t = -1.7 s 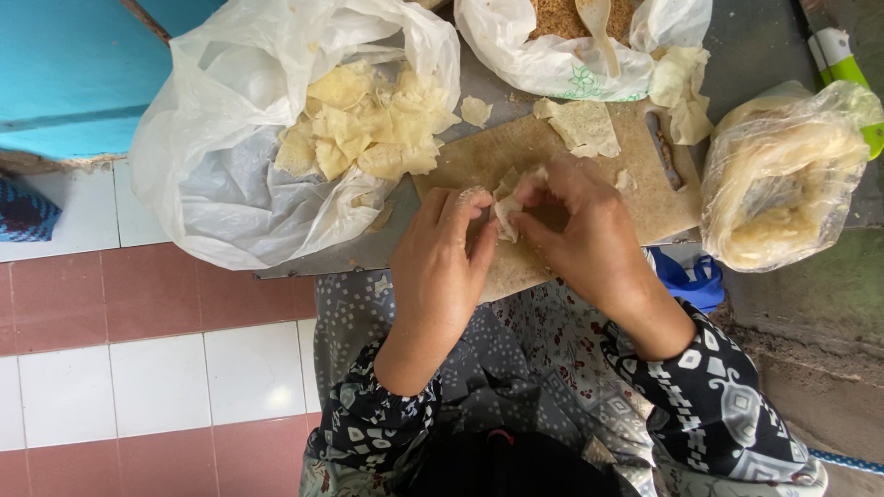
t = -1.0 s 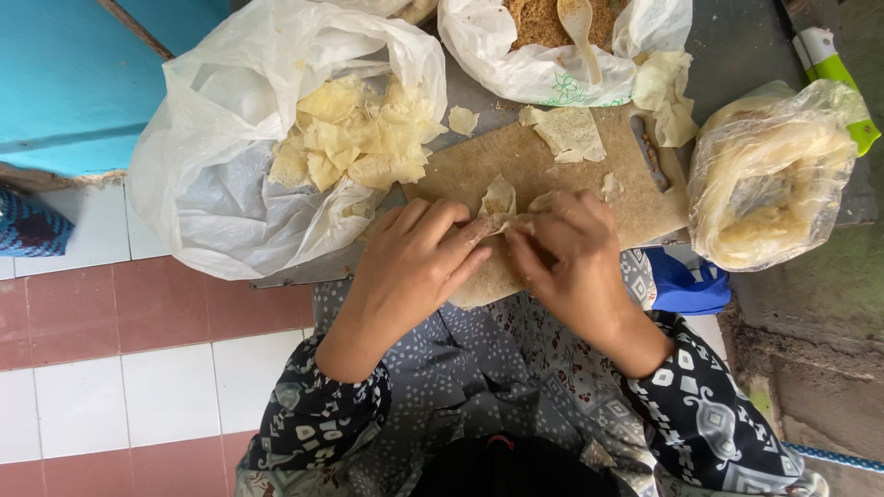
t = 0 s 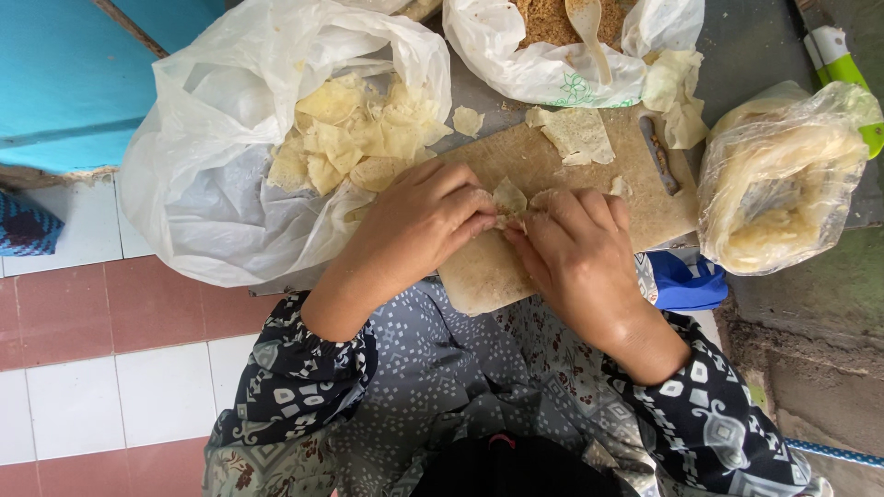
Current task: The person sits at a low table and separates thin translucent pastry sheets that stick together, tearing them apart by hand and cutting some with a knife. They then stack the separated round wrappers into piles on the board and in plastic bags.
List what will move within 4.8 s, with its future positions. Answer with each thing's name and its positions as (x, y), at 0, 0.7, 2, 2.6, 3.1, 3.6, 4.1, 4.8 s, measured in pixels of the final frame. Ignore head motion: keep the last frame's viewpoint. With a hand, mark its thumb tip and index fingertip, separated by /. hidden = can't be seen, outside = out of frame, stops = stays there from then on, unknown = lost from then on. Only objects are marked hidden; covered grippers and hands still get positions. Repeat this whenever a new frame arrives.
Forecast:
small pastry wrapper piece: (508, 207) (505, 206) (516, 197) (504, 190) hidden hidden hidden hidden
small pastry wrapper piece: hidden hidden hidden hidden hidden hidden (368, 132) (540, 202)
left hand: (491, 224)/(479, 210) (487, 199)/(477, 188) (494, 205)/(507, 140) (482, 193)/(485, 177) (363, 237)/(353, 202) (336, 174)/(314, 155) (381, 169)/(361, 141) (530, 192)/(523, 178)
right hand: (513, 235)/(524, 222) (513, 234)/(516, 203) (514, 212)/(523, 165) (518, 205)/(521, 145) (524, 132)/(494, 66) (364, 100)/(354, 75) (370, 121)/(375, 107) (722, 136)/(730, 135)

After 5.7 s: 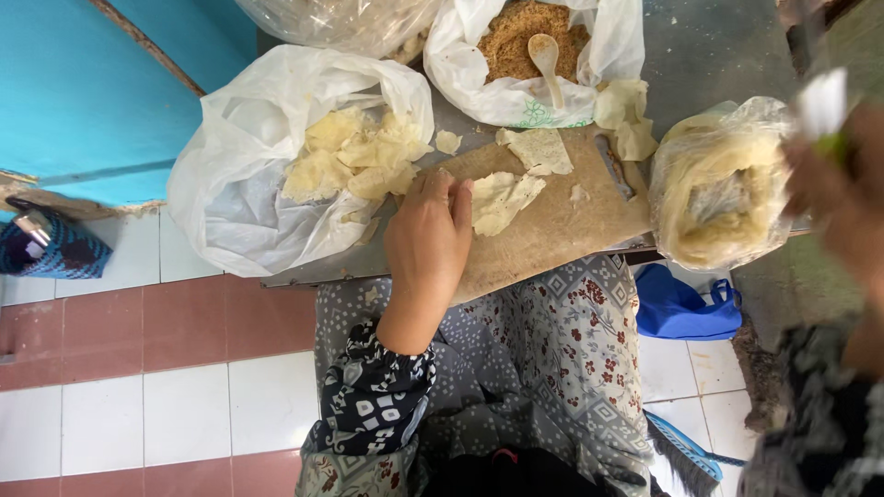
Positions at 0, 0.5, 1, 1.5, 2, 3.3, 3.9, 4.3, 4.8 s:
small pastry wrapper piece: (503, 199) (500, 200) (501, 197) (506, 204) (510, 204) (498, 219) (471, 219) stops
green-handled knife: (822, 102) (493, 244) (489, 239) (484, 230) (494, 235) (779, 86) stops
left hand: (468, 184)/(453, 193) (450, 201)/(439, 196) (464, 215)/(460, 198) (464, 215)/(458, 195) (368, 197)/(369, 181) (501, 220)/(491, 194) (463, 206)/(452, 187) (448, 212)/(442, 195) (452, 210)/(446, 193)
right hand: (770, 154)/(779, 140) (527, 331)/(517, 246) (517, 308)/(507, 237) (511, 305)/(504, 232) (524, 317)/(518, 247) (560, 238)/(540, 217) (628, 193)/(621, 167) (717, 254)/(678, 230) (687, 242)/(680, 221)

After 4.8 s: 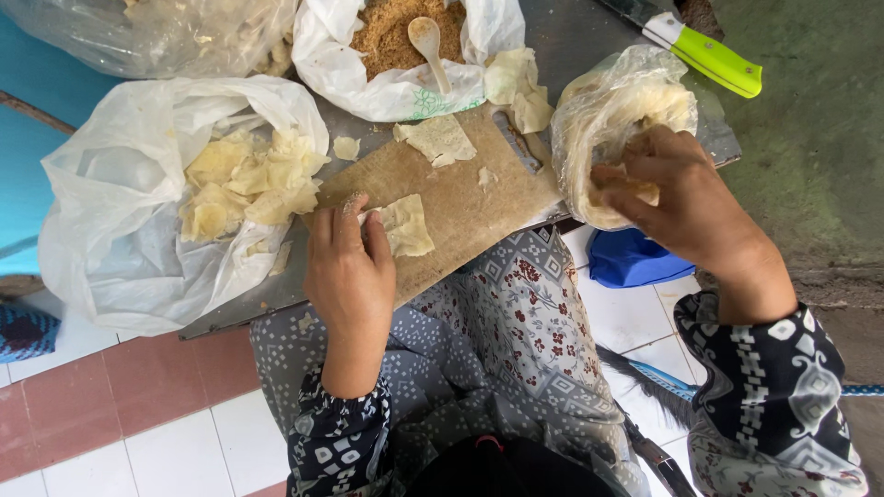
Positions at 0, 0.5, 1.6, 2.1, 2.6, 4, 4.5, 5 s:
small pastry wrapper piece: (401, 226) (407, 225) (424, 229) (421, 232) (422, 233) (413, 226) (421, 228) (423, 229)
small wooden spoon: (430, 47) (430, 47) (430, 47) (430, 47) (445, 31) (395, 246) (363, 266) (383, 64)
left hand: (373, 216)/(363, 200) (373, 214)/(362, 196) (385, 234)/(377, 226) (387, 238)/(374, 242) (388, 236)/(374, 237) (383, 235)/(362, 205) (385, 235)/(361, 203) (400, 241)/(389, 217)
right hand: (610, 199)/(600, 180) (625, 184)/(629, 173) (491, 219)/(425, 191) (507, 149)/(472, 133) (488, 31)/(488, 26) (495, 229)/(488, 223) (462, 303)/(442, 278) (476, 101)/(461, 77)

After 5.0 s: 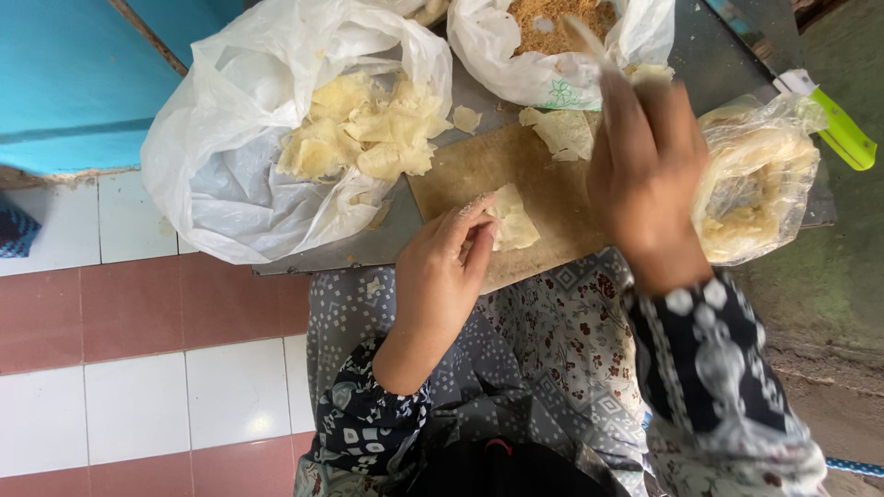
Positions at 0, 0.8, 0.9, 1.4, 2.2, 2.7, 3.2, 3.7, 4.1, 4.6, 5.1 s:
left hand: (491, 226)/(488, 199) (493, 231)/(487, 211) (491, 230)/(488, 215) (500, 230)/(492, 220) (500, 234)/(486, 203) (495, 235)/(493, 223) (475, 255)/(489, 231) (485, 241)/(486, 229) (495, 227)/(489, 212) (483, 220)/(468, 212) (477, 229)/(483, 211)
right hand: (610, 105)/(608, 77) (540, 259)/(527, 233) (537, 255)/(525, 228) (539, 222)/(555, 211) (530, 226)/(532, 210) (521, 255)/(515, 229) (514, 239)/(520, 230) (509, 252)/(516, 237) (514, 233)/(523, 223) (509, 232)/(523, 226) (501, 241)/(510, 214)

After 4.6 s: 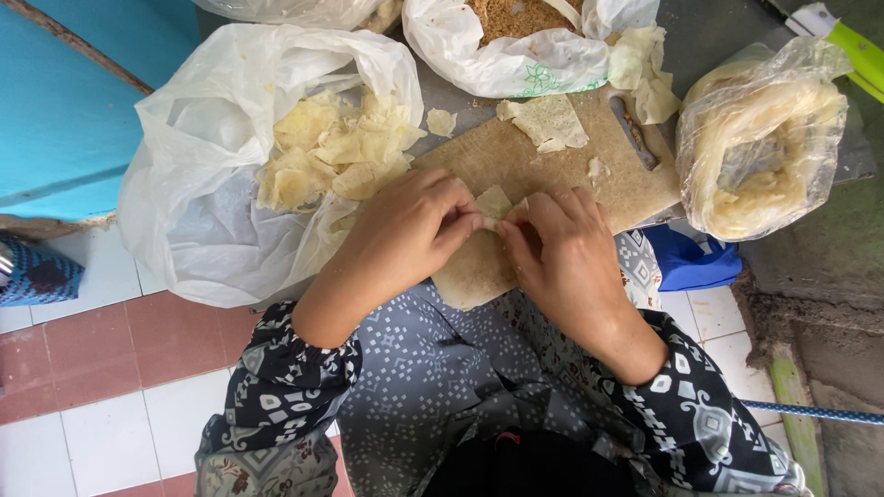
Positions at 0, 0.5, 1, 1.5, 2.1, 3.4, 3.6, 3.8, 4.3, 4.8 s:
stack of round pastry wrappers: hidden hidden hidden hidden hidden hidden (164, 338) (164, 338) (272, 269) (292, 256)
left hand: (476, 222)/(460, 216) (470, 233)/(473, 214) (476, 218)/(466, 201) (480, 218)/(484, 177) (468, 212)/(477, 186) (421, 288)/(420, 252) (399, 367)/(404, 352) (382, 399)/(391, 397) (342, 355)/(325, 335) (337, 358)/(326, 318)
right hand: (506, 230)/(519, 222) (498, 242)/(500, 215) (499, 228)/(508, 184) (503, 222)/(511, 166) (504, 207)/(511, 146) (468, 26)/outside (429, 316)/(405, 213) (479, 291)/(487, 195) (374, 347)/(318, 292) (371, 283)/(318, 250)

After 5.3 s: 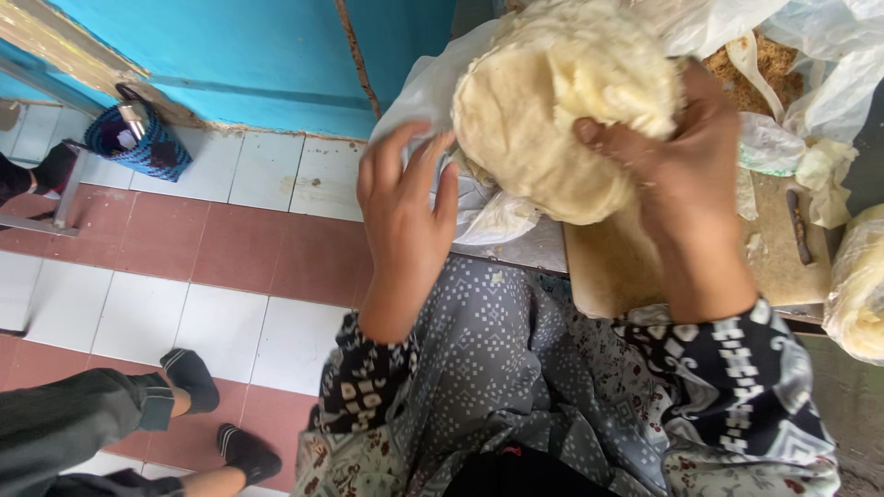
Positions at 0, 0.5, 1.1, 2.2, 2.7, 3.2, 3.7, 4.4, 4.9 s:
stack of round pastry wrappers: (566, 113) (653, 208) (690, 217) (672, 223) stops
white plastic bag of pastry scraps: (439, 131) (506, 125) (518, 126) (514, 118) (515, 117) (508, 122) (514, 149) (525, 152) (530, 154)
left hand: (447, 173)/(442, 137) (469, 162)/(467, 119) (467, 181)/(465, 120) (462, 148)/(424, 48) (455, 88)/(454, 55) (495, 240)/(496, 205) (513, 306)/(549, 272) (513, 321)/(518, 316) (516, 315)/(524, 307)
right hand: (583, 127)/(617, 74) (705, 191)/(717, 115) (646, 285)/(649, 243) (572, 159)/(572, 151) (489, 163)/(491, 147) (495, 126)/(491, 104) (510, 138)/(501, 111) (522, 237)/(523, 245) (517, 202)/(511, 200)

